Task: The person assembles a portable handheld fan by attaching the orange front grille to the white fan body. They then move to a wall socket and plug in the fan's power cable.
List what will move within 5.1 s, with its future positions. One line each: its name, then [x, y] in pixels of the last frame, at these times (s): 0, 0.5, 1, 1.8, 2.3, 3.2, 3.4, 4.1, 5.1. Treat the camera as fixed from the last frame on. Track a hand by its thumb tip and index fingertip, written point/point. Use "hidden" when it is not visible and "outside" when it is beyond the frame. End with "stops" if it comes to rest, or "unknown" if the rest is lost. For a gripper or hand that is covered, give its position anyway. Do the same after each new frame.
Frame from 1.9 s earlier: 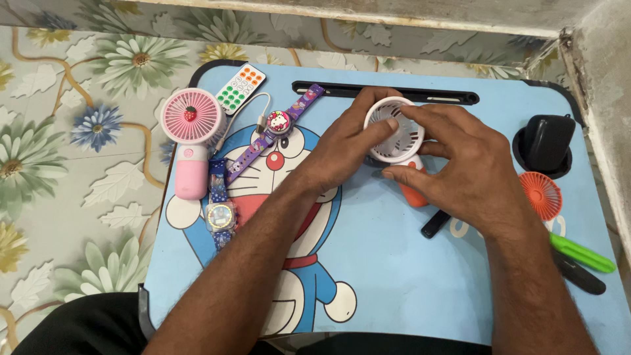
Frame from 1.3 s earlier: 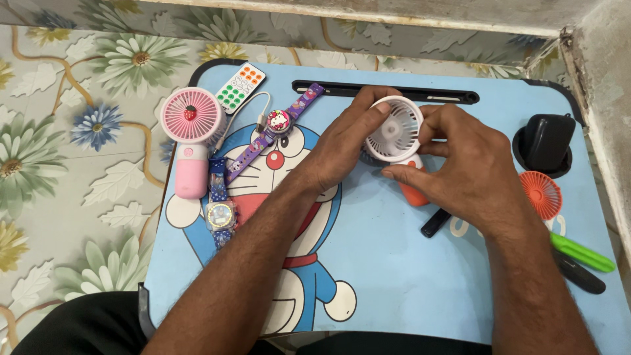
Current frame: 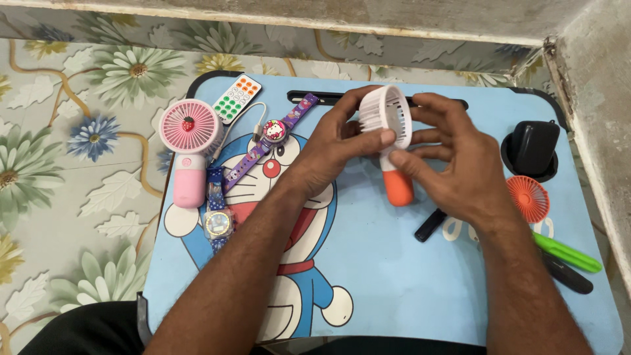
white handheld fan with orange handle: [390, 145] [370, 141] [378, 146] [386, 147] [370, 138] [370, 141] [372, 141] [380, 141] [372, 138]
round orange fan grille: [527, 199] [527, 199] [527, 199] [527, 199] [527, 199] [527, 199] [527, 199] hidden [524, 155]
left hand: [388, 138]/[385, 94] [380, 124]/[366, 85] [400, 163]/[382, 93] [402, 165]/[385, 92] [376, 142]/[369, 72] [394, 145]/[370, 82] [396, 143]/[372, 83] [403, 140]/[376, 82] [390, 135]/[367, 80]
right hand: [394, 155]/[421, 98] [423, 131]/[424, 122] [401, 142]/[406, 120] [414, 136]/[412, 114] [424, 121]/[421, 111] [413, 116]/[418, 107] [419, 112]/[427, 102] [482, 171]/[495, 146] [490, 173]/[509, 138]

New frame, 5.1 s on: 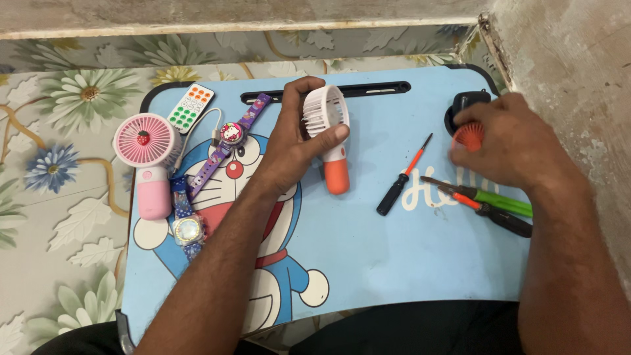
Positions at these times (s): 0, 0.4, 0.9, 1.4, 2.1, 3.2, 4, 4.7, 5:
white handheld fan with orange handle: [330, 138] [322, 131] [310, 135] [311, 135] [312, 132] [311, 133] [312, 133] [314, 132] [317, 131]
round orange fan grille: [470, 136] [426, 88] [348, 80] [350, 95] [350, 73] [307, 92] [304, 102] [298, 95] [300, 93]
left hand: [345, 133]/[320, 83] [323, 114]/[311, 82] [299, 97]/[303, 84] [282, 88]/[307, 86] [282, 86]/[308, 83] [283, 94]/[307, 73] [301, 108]/[312, 71] [311, 124]/[314, 72] [304, 128]/[311, 72]
right hand: [453, 158]/[467, 122] [406, 98]/[425, 61] [352, 58]/[354, 53] [360, 65]/[354, 73] [377, 69]/[369, 58] [323, 125]/[332, 97] [315, 136]/[330, 90] [317, 136]/[323, 81] [317, 130]/[324, 79]

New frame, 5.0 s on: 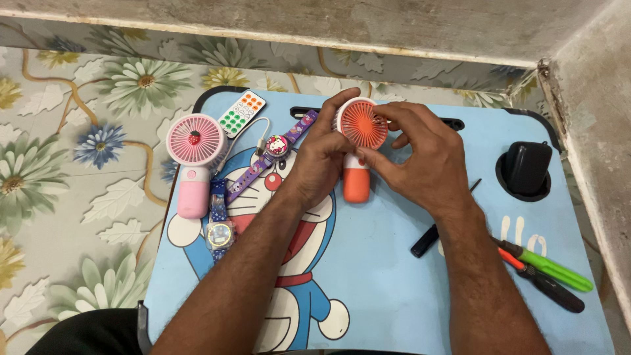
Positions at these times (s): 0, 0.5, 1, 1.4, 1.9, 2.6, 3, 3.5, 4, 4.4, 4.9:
round orange fan grille: [364, 124] [362, 123] [363, 121] [363, 123] [368, 129] [384, 121] [376, 125] [372, 127] [371, 127] [366, 127] [365, 128]
left hand: [346, 149]/[357, 93] [347, 148]/[353, 91] [349, 146]/[352, 92] [348, 136]/[353, 93] [345, 126]/[360, 101] [339, 123]/[358, 97] stops
right hand: [359, 152]/[375, 105] [358, 149]/[379, 100] [360, 148]/[378, 106] [358, 148]/[372, 118] [347, 159]/[369, 99] [358, 138]/[388, 88] [350, 140]/[383, 102] [359, 146]/[374, 109] [360, 148]/[377, 109] [351, 147]/[371, 112] [349, 149]/[371, 113]

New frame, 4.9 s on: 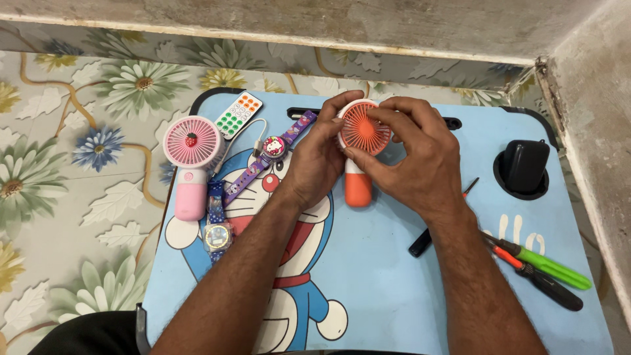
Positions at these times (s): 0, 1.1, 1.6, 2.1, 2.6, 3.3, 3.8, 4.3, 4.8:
round orange fan grille: [365, 128] [362, 130] [362, 130] [361, 130] [360, 129] [363, 128] [364, 128] [367, 126] [385, 115]
right hand: [349, 149]/[372, 112] [347, 152]/[367, 114] [348, 152]/[368, 115] [348, 157]/[366, 115] [344, 157]/[366, 114] [384, 115]/[380, 104] [355, 145]/[382, 97] [353, 154]/[375, 103] [375, 132]/[399, 82]

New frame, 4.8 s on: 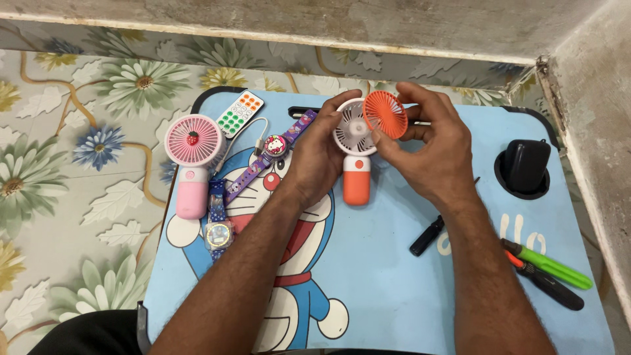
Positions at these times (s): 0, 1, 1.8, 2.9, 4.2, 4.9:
left hand: [336, 113]/[360, 93] [355, 113]/[363, 100] [363, 130]/[362, 99] [363, 132]/[361, 101] [378, 141]/[367, 92] [375, 135]/[368, 96]
right hand: [375, 132]/[399, 83] [374, 137]/[383, 100] [405, 110]/[400, 99] [397, 117]/[398, 100] [398, 122]/[396, 97] [386, 150]/[390, 111]

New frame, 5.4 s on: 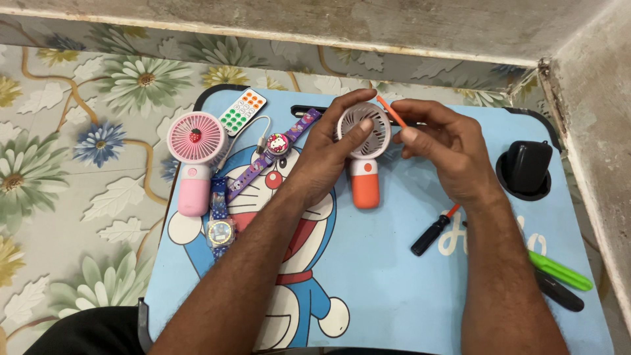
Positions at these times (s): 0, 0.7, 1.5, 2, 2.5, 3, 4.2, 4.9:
round orange fan grille: [391, 111] [390, 119] [381, 126] [375, 132] [378, 133] [380, 130] [374, 133] [375, 132]
left hand: [369, 123]/[373, 94] [365, 117]/[376, 111] [338, 113]/[364, 94] [344, 119]/[364, 95] [343, 127]/[366, 98] [352, 140]/[371, 100] [356, 147]/[373, 103] [354, 148]/[373, 103]
right hand: [407, 134]/[397, 109] [414, 130]/[396, 117] [380, 150]/[391, 107] [370, 162]/[385, 104] [369, 168]/[389, 112] [371, 162]/[391, 110] [366, 167]/[388, 115] [368, 169]/[386, 115]

